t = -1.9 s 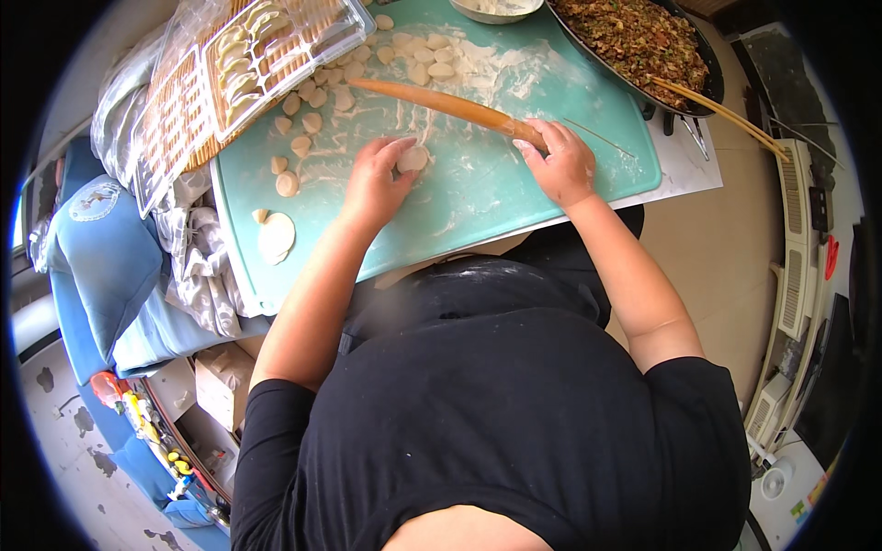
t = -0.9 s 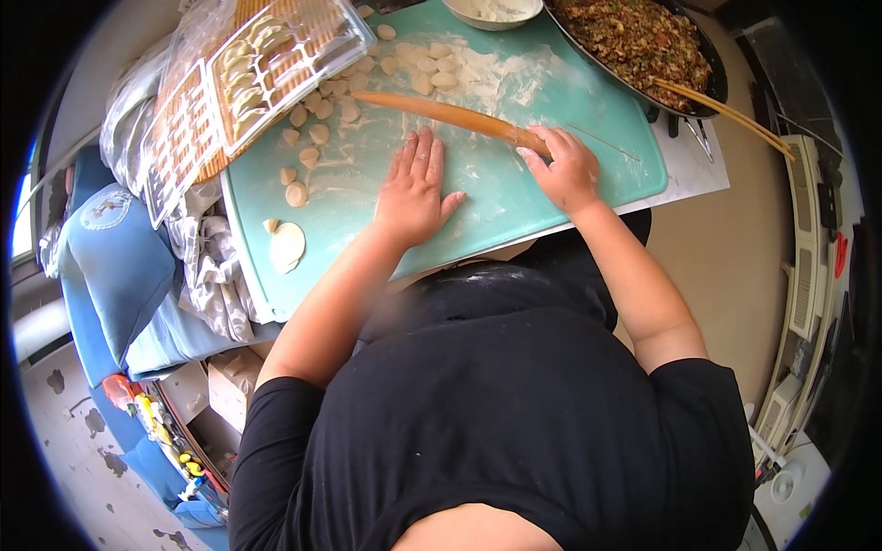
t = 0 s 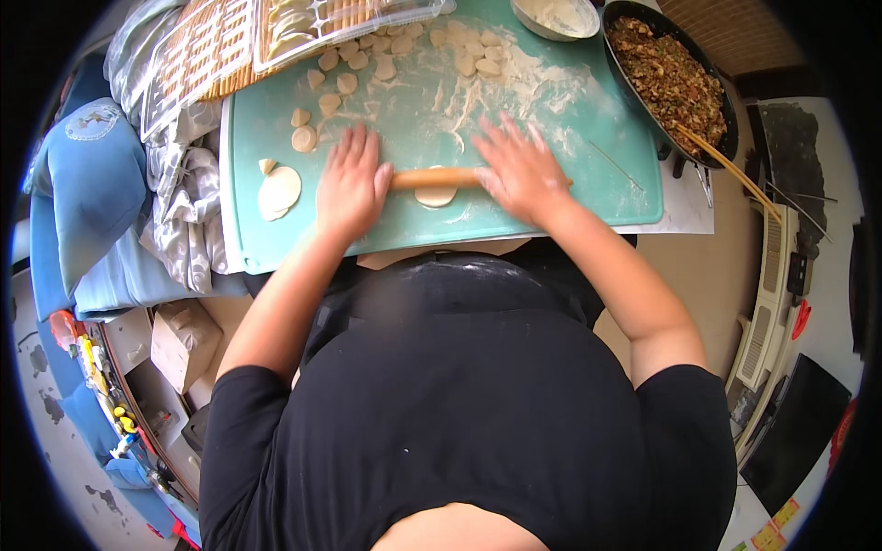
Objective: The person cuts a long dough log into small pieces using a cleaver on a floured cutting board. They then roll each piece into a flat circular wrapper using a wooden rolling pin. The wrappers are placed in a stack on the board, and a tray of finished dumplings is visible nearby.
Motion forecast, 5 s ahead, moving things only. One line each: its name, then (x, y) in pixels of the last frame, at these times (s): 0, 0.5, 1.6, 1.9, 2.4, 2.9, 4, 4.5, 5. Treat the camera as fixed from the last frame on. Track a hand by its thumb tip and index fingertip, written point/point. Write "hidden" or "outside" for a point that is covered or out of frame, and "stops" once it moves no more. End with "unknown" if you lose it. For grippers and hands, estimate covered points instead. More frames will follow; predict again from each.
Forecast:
wooden rolling pin: (444, 178) (444, 168) (440, 173) (447, 202) (448, 173) (449, 170) (452, 190) (463, 217) (457, 214)
left hand: (387, 169)/(370, 133) (393, 147)/(370, 114) (376, 147)/(352, 115) (391, 208)/(376, 166) (392, 155)/(373, 120) (395, 138)/(371, 103) (384, 173)/(365, 136) (430, 192)/(425, 177) (435, 191)/(428, 182)
right hand: (482, 174)/(479, 135) (491, 153)/(491, 112) (480, 167)/(472, 125) (497, 214)/(485, 173) (501, 163)/(493, 124) (504, 157)/(504, 116) (496, 188)/(488, 146) (523, 221)/(512, 203) (518, 212)/(507, 197)

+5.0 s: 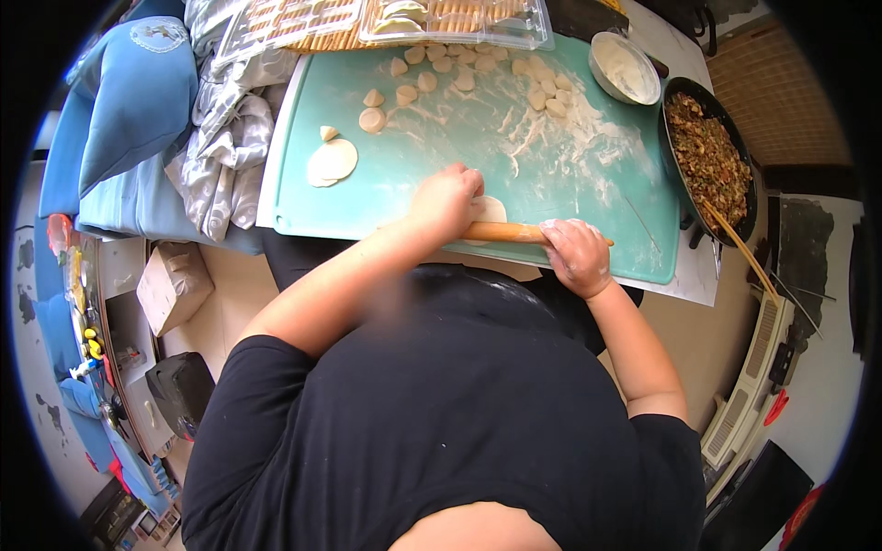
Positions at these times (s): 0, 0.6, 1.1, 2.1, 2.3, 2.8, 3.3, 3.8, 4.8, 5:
wooden rolling pin: (493, 231) (532, 182) (567, 152) (566, 151) (567, 150) (495, 211) (487, 197) (492, 186) (488, 230) (488, 179)
dough piece: (485, 212) (354, 153) (347, 154) stops
dough piece: (372, 120) (372, 120) (477, 161) (475, 163) (489, 165) (485, 202) stops
left hand: (478, 205)/(474, 195) (352, 136)/(350, 111) (469, 199)/(466, 147) (463, 153)/(468, 140) (460, 161)/(478, 143) (433, 191)/(434, 143) (435, 171)/(429, 131) (448, 159)/(440, 121) (441, 216)/(436, 171) (448, 141)/(440, 106)
right hand: (549, 244)/(544, 227) (586, 225)/(591, 206) (599, 212)/(612, 194) (595, 205)/(607, 189) (595, 204)/(607, 190) (530, 229)/(537, 203) (516, 206)/(523, 165) (532, 192)/(543, 154) (519, 255)/(521, 215) (528, 180)/(536, 144)

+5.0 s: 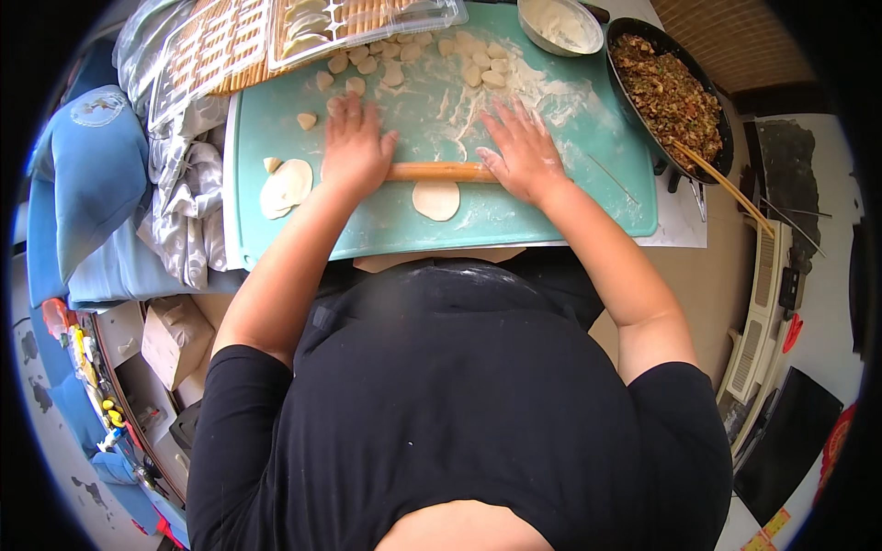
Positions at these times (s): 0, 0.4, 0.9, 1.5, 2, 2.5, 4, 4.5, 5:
wooden rolling pin: (441, 171) (473, 221) (460, 211) (436, 173) (434, 174) (442, 201) (470, 196) (512, 122) (518, 116)
dough piece: (436, 198) (435, 203) (427, 195) (427, 195) (427, 195) (427, 195) (347, 187) (286, 183) (286, 183)
dough piece: (335, 105) (335, 105) (335, 105) (335, 105) (335, 105) (335, 105) (335, 105) (353, 106) (454, 134)
left hand: (392, 142)/(377, 109) (434, 189)/(430, 179) (391, 212)/(396, 182) (374, 161)/(354, 126) (378, 164)/(354, 129) (387, 193)/(369, 155) (334, 189)/(331, 180) (366, 122)/(354, 111) (450, 148)/(449, 131)
right hand: (482, 162)/(483, 124) (512, 228)/(503, 206) (499, 222)/(494, 196) (463, 169)/(464, 130) unknown

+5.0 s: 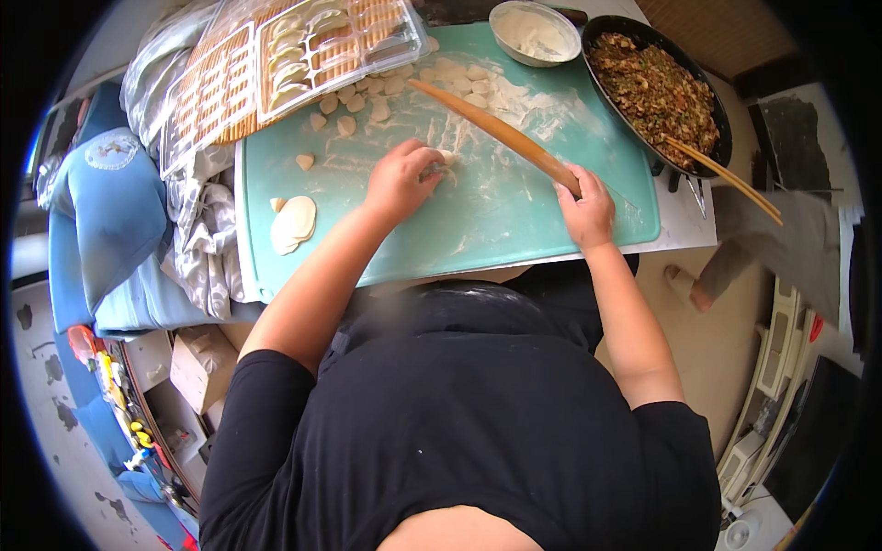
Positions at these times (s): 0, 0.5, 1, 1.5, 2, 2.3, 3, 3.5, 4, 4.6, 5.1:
wooden rolling pin: (507, 134) (507, 132) (508, 134) (507, 134) (506, 135) (506, 138) (504, 134) (460, 201) (449, 221) (442, 180) (454, 206)
dough piece: (442, 160) (456, 147) (439, 161) (438, 169) (439, 162) (439, 157) (441, 146) (436, 208) stops
left hand: (442, 173)/(439, 157) (465, 161)/(452, 143) (442, 178)/(438, 151) (441, 184)/(437, 157) (458, 204)/(446, 152) (452, 179)/(441, 141) (436, 158)/(433, 127) (392, 215)/(368, 168) (400, 214)/(385, 179) (402, 168)/(381, 133) (409, 192)/(388, 153)
right hand: (559, 186)/(567, 166) (558, 184)/(566, 165) (559, 185)/(566, 166) (557, 185)/(565, 166) (557, 186)/(565, 168) (557, 184)/(565, 166) (555, 184)/(563, 165) (521, 215)/(520, 190) (489, 223)/(478, 183) (486, 173)/(478, 136) (491, 199)/(482, 160)

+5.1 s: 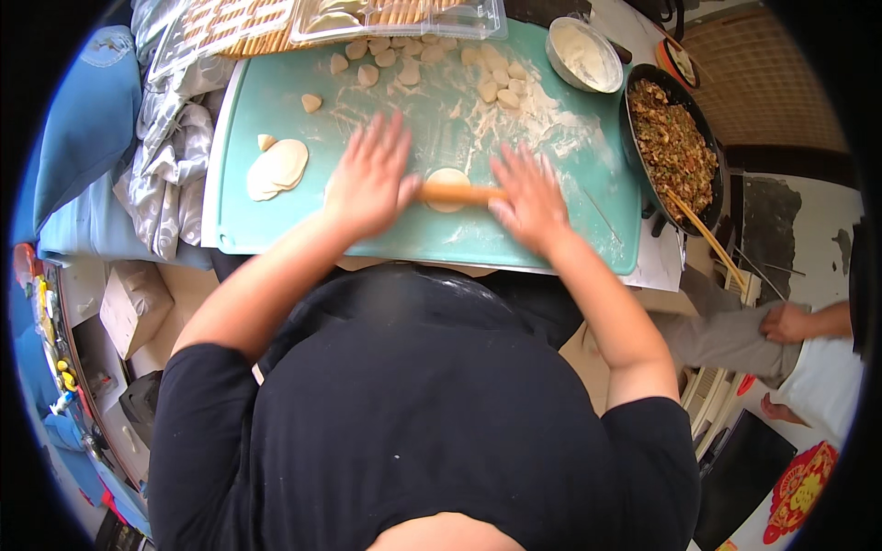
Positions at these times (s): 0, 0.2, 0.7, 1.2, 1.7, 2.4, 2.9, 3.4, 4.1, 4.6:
wooden rolling pin: (452, 194) (445, 178) (449, 167) (459, 200) (450, 222) (447, 196) (448, 212) (459, 245) (443, 201) (437, 218)
right hand: (490, 197)/(491, 155) (485, 185)/(485, 144) (497, 175)/(499, 135) (509, 215)/(507, 175) (499, 229)/(495, 187) (489, 200)/(493, 157) (494, 224)/(499, 185) (506, 265)/(506, 240) (476, 210)/(484, 169) (473, 229)/(475, 185)

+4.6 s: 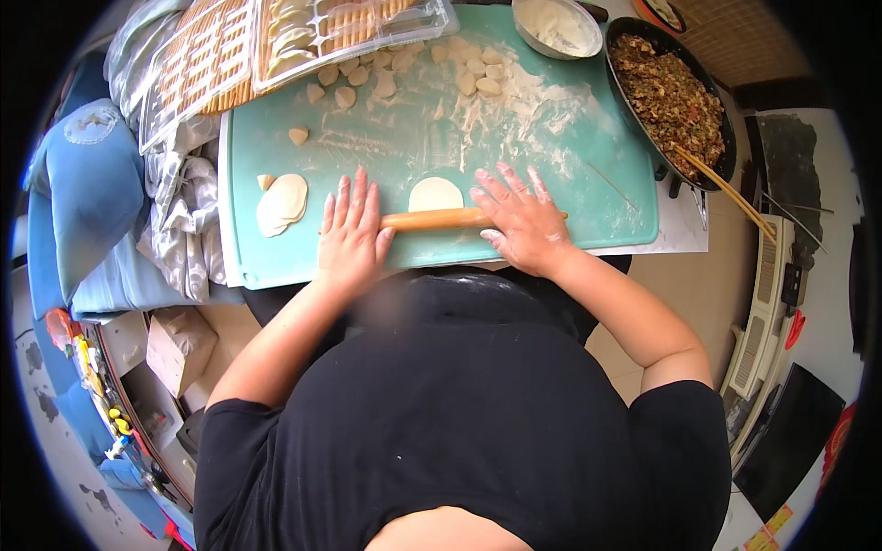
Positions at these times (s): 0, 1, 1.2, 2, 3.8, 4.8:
wooden rolling pin: (444, 219) (469, 195) (492, 152) (521, 114) stops
dough piece: (436, 197) (340, 192) (294, 188) stops
dough piece: (298, 135) (298, 135) (298, 135) (466, 122) (412, 156) (435, 179)
left hand: (386, 216)/(368, 173) (331, 188)/(328, 183) (284, 159)/(273, 150) (465, 127)/(469, 117) (424, 127)/(418, 110) (429, 196)/(446, 160)
right hand: (482, 223)/(475, 179) (546, 208)/(543, 186) (557, 191)/(561, 168) (565, 172)/(577, 157) stops

